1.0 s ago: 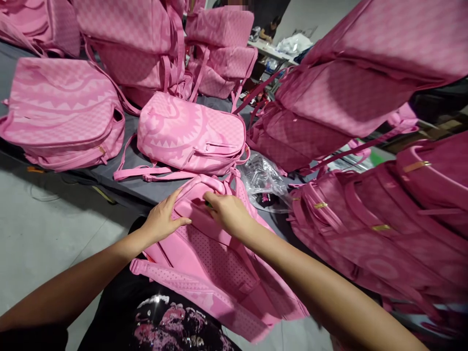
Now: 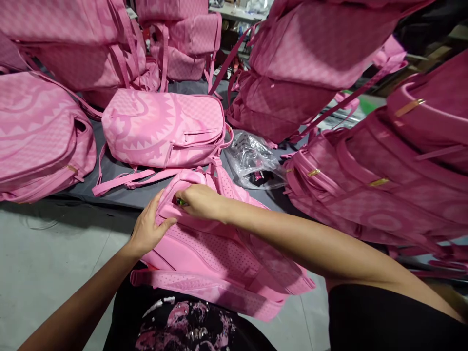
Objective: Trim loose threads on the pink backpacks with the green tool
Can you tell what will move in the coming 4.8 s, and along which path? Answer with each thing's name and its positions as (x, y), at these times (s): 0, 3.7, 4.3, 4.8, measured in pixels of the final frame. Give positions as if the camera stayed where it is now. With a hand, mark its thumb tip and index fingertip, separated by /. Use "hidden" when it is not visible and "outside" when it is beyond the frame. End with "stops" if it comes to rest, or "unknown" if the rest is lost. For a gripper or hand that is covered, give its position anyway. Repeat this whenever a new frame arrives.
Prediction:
pink shark-print backpack: (216, 249) (169, 86) stops
pink shark-print backpack: (40, 137) (27, 307) (184, 230) (205, 227)
green pen-shaped tool: (181, 202) (160, 238) (253, 247) (279, 212)
right hand: (180, 203)/(180, 203) (141, 216)/(141, 198) (240, 240)/(245, 207) (267, 211)/(267, 202)

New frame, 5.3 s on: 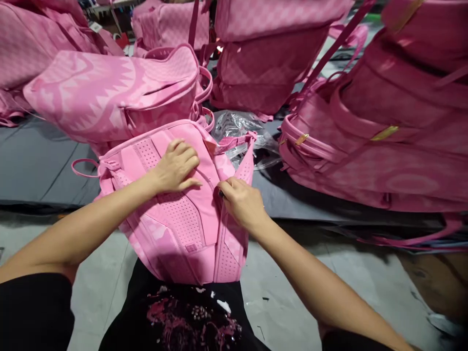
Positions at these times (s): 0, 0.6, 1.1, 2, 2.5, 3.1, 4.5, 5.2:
pink shark-print backpack: (179, 205) (172, 205) (170, 203) (169, 200) (167, 197) (163, 190) (182, 192) (176, 203)
green pen-shaped tool: (222, 193) hidden hidden (220, 202) (222, 196) (194, 178) (212, 208) (208, 211)
left hand: (204, 186)/(193, 166) (200, 182)/(193, 175) (199, 182)/(193, 176) (196, 186)/(192, 183) (196, 183)/(193, 180) (165, 151)/(153, 129) (183, 137)/(169, 132) (176, 167)/(165, 160)
right hand: (223, 188)/(218, 191) (208, 180)/(208, 181) (207, 177)/(207, 181) (196, 185)/(196, 184) (197, 184)/(195, 183) (178, 162)/(175, 166) (209, 205)/(212, 185) (206, 210)/(205, 188)

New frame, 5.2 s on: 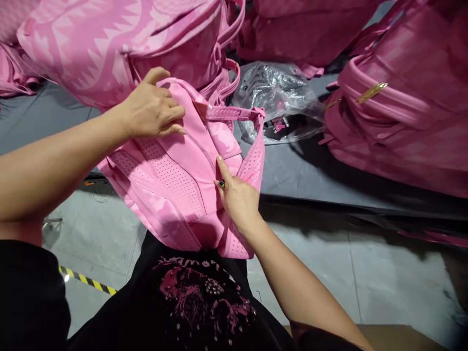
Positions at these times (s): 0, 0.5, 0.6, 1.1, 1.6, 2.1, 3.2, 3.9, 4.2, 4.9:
pink shark-print backpack: (186, 174) (173, 170) (173, 170) (163, 168) (163, 167) (154, 178) (212, 215) (210, 206) (212, 203) (216, 196)
green pen-shaped tool: (222, 184) (259, 166) (244, 154) (232, 151) (228, 150) (238, 167) (208, 211) (212, 190) stops
left hand: (187, 130)/(174, 124) (205, 160)/(197, 153) (204, 159)/(199, 154) (206, 156)/(203, 159) (206, 156)/(202, 157) (176, 152)/(157, 145) (187, 174)/(197, 144) (199, 178)/(215, 139) (196, 168)/(212, 137) (205, 167)/(217, 133)
right hand: (219, 184)/(220, 159) (258, 146)/(241, 151) (230, 152)/(232, 146) (213, 147)/(218, 151) (212, 147)/(217, 151) (212, 166)/(211, 142) (195, 215)/(192, 195) (202, 189)/(196, 184) stops

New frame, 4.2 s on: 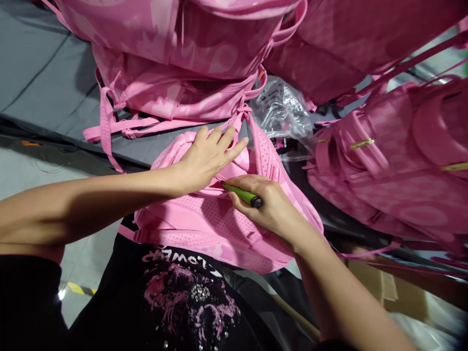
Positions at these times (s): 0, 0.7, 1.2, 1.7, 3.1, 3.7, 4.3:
pink shark-print backpack: (227, 205) (233, 200) (234, 198) (230, 199) (236, 206) (235, 202) (233, 206)
green pen-shaped tool: (243, 194) (239, 193) (236, 189) (231, 189) (215, 190) (214, 187) (208, 184)
left hand: (216, 166)/(245, 139) (227, 168)/(251, 136) (226, 173)/(243, 134) (212, 163)/(244, 135) (187, 174)/(222, 134) (185, 164)/(220, 136) (185, 162)/(219, 136)
right hand: (232, 192)/(221, 189) (230, 191)/(219, 185) (221, 184)/(217, 177) (216, 182)/(212, 178) (203, 185)/(199, 177) (202, 184)/(200, 176) (195, 179)/(192, 172)

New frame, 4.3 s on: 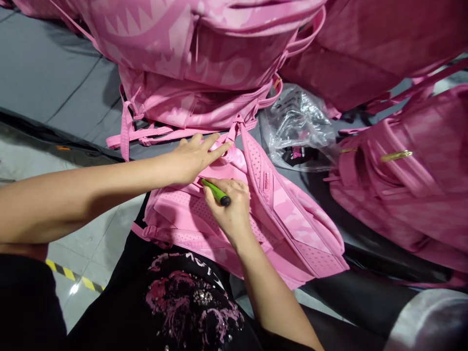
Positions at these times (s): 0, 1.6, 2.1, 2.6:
pink shark-print backpack: (241, 214) (222, 205) stops
green pen-shaped tool: (216, 191) (214, 178) (303, 145) (330, 148)
left hand: (194, 168)/(229, 143) (191, 158)/(225, 140) unknown
right hand: (202, 185)/(200, 179) (195, 181)/(197, 179) (298, 148)/(307, 146) (323, 147)/(330, 147)

